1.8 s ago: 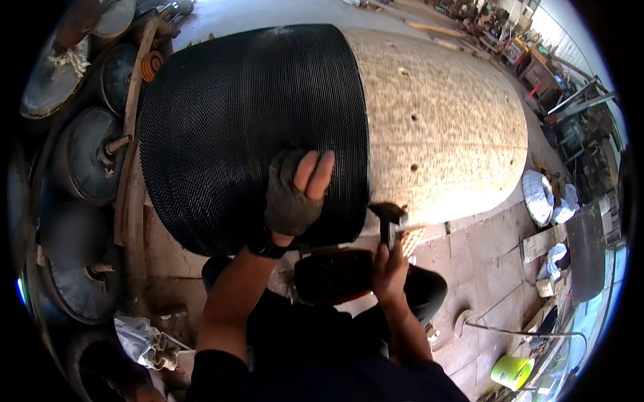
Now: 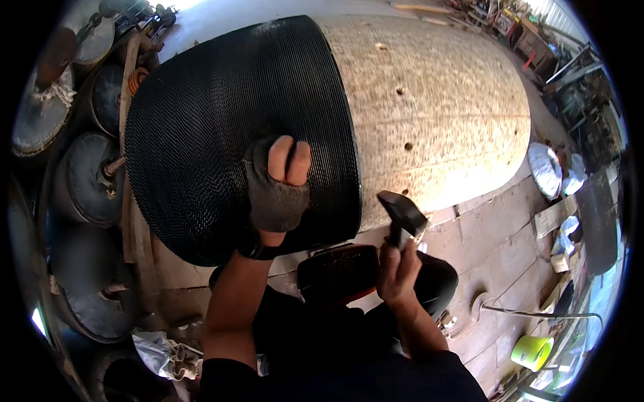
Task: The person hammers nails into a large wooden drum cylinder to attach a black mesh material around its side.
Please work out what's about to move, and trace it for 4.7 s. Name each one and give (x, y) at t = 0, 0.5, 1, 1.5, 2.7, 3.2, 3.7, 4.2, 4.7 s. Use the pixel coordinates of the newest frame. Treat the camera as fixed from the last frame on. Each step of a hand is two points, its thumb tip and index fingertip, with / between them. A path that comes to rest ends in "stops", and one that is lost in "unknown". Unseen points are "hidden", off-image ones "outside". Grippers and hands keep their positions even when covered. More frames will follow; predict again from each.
hammer: (402, 219) (386, 229) (381, 228) (381, 227) (406, 241) (423, 261) (386, 224) (413, 242) (425, 255)
left hand: (292, 161)/(305, 144) (328, 191)/(334, 180) (353, 223)/(362, 205) (359, 220)/(362, 195) (360, 290)/(360, 278) (363, 285)/(358, 282) (358, 288)/(357, 281) (355, 287)/(357, 276) (363, 293)/(358, 288)
right hand: (389, 248)/(389, 242) (383, 256)/(389, 254) (380, 256)/(386, 254) (382, 257)/(388, 253) (395, 265)/(396, 257) (395, 261)/(393, 257) (385, 251)/(389, 254) (394, 262)/(394, 259) (397, 259)/(396, 261)

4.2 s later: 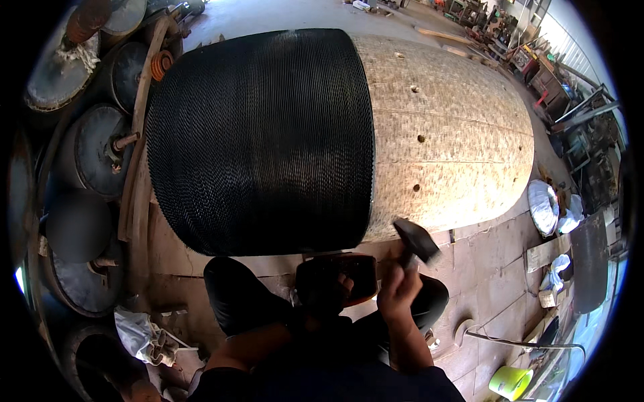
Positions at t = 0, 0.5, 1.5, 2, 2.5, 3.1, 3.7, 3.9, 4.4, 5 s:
hammer: (415, 244) (425, 259) (389, 223) (389, 238) (384, 248) (385, 246) (406, 265) (385, 247) (424, 276) (389, 243)
large wooden drum with black mesh: (343, 142) (343, 142) (344, 141) (346, 160) stops
left hand: (348, 290)/(351, 278) (355, 296)/(350, 290) (313, 192)/(326, 181) (303, 183)/(318, 171) (360, 240)/(373, 227) (364, 238)/(373, 211) (361, 266)/(364, 244) (349, 298)/(351, 284) (348, 309)/(348, 294) (346, 252)/(348, 247)
right hand: (394, 262)/(393, 260) (397, 260)/(395, 262) (385, 250)/(389, 250) (381, 260)/(388, 257) (377, 274)/(382, 273) (379, 275)/(384, 270) (389, 281)/(391, 276) (384, 272)/(385, 270) (397, 286)/(392, 289) (384, 270)/(385, 272)

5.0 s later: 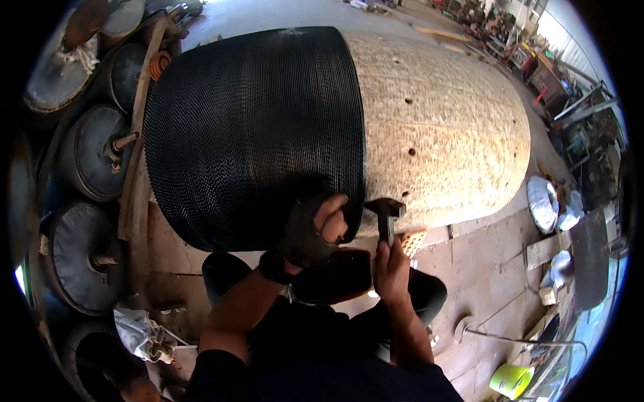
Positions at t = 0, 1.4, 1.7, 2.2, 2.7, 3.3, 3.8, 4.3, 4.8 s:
hammer: (386, 216) (390, 213) (390, 214) (384, 230) (380, 239) (383, 242) (386, 239) (421, 270) (379, 237)
large wooden drum with black mesh: (339, 138) (339, 136) (339, 141) (341, 153) stops
left hand: (339, 221)/(341, 213) (329, 160)/(339, 148) (325, 155)/(337, 142) (317, 146)/(330, 129) (357, 234)/(368, 219) (361, 229)/(368, 203) (349, 287)/(352, 274) (351, 293)/(351, 287) (349, 283)/(349, 272)
right hand: (382, 244)/(383, 247) (382, 243)/(384, 247) (380, 242)/(385, 240) (377, 256)/(384, 258) (374, 264)/(380, 264) (375, 266)/(382, 263) (382, 266)/(384, 262) (388, 272)/(387, 270) (379, 265)/(381, 266)

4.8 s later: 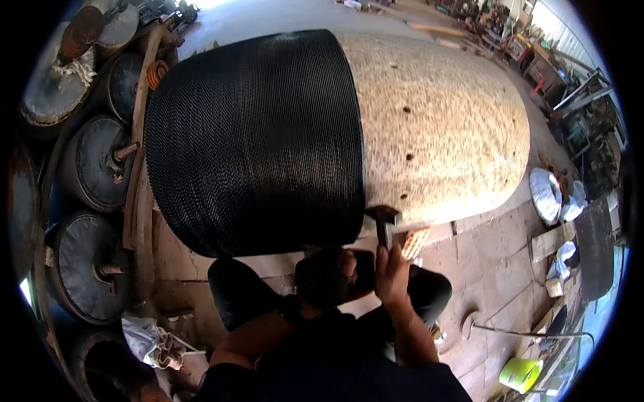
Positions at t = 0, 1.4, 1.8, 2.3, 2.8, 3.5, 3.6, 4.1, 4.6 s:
hammer: (384, 222) (392, 226) (412, 242) (382, 247) (382, 252) (386, 248) (389, 251) (408, 261) (388, 245)
large wooden drum with black mesh: (339, 142) (342, 145) (346, 147) (344, 162) stops
left hand: (352, 273)/(353, 261) (330, 184)/(341, 174) (329, 177)/(339, 166) (318, 167)/(329, 155) (361, 240)/(371, 229) (368, 239)/(376, 215) (369, 238)/(376, 214) (366, 257)/(365, 235) (354, 302)/(356, 293)
right hand: (385, 252)/(387, 253) (385, 251)/(387, 251) (391, 258)/(393, 253) (380, 271)/(385, 270) (377, 278)/(383, 277) (381, 273)/(387, 271) (384, 273)/(388, 272) (395, 279)/(393, 276) (383, 270)/(389, 269)

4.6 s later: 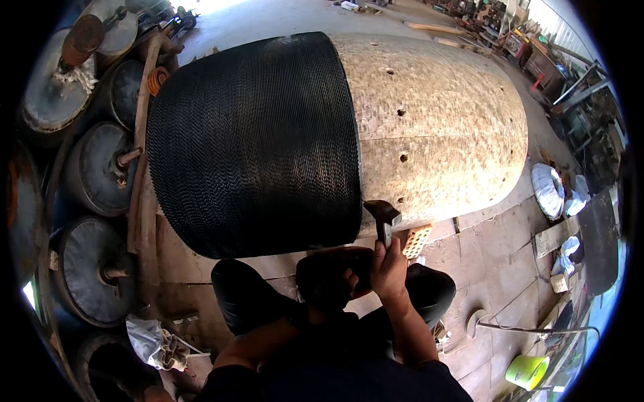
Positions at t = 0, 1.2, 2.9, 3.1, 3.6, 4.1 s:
hammer: (383, 219) (387, 227) (402, 230) (386, 216) (386, 237) (383, 246)
large wooden drum with black mesh: (337, 143) (337, 143) (340, 145) (337, 148) (342, 163) (342, 163)
left hand: (352, 290)/(355, 279) (346, 257)/(345, 248) (321, 172)/(330, 156) (320, 170)/(329, 153) (308, 161)/(322, 141) (355, 234)/(364, 218)
right hand: (381, 247)/(387, 246) (386, 252)/(387, 252) (386, 252)/(388, 248) (383, 246)/(387, 245) (380, 261)/(389, 260) (378, 272)/(386, 269)

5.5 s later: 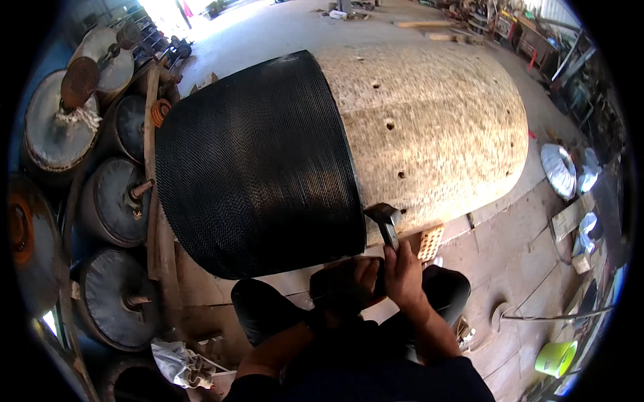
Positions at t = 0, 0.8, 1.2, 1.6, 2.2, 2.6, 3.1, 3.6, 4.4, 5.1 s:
hammer: (384, 221) (406, 231) (410, 235) (402, 231) (391, 218) (398, 225) (391, 240) (394, 246) (392, 241) (419, 256)
large wooden drum with black mesh: (339, 158) (339, 158) (339, 158) (339, 158) (338, 154) (340, 158) (345, 174) (351, 177) stops
left hand: (376, 284)/(373, 262) (376, 293)/(381, 282) (378, 293)/(378, 285) (379, 282)/(374, 261) (315, 201)/(322, 188) (312, 196)/(320, 182) (303, 188)/(310, 171) (364, 239)/(372, 225) (369, 234)/(367, 209) (369, 302)/(369, 293)
right hand: (387, 252)/(393, 252) (400, 259)/(398, 259) (401, 263)/(401, 259) (395, 257)/(399, 258) (389, 246)/(395, 246) (389, 253)/(394, 245) (390, 264)/(396, 261) (391, 269)/(396, 266) (390, 266)/(396, 262) (396, 271)/(399, 268)

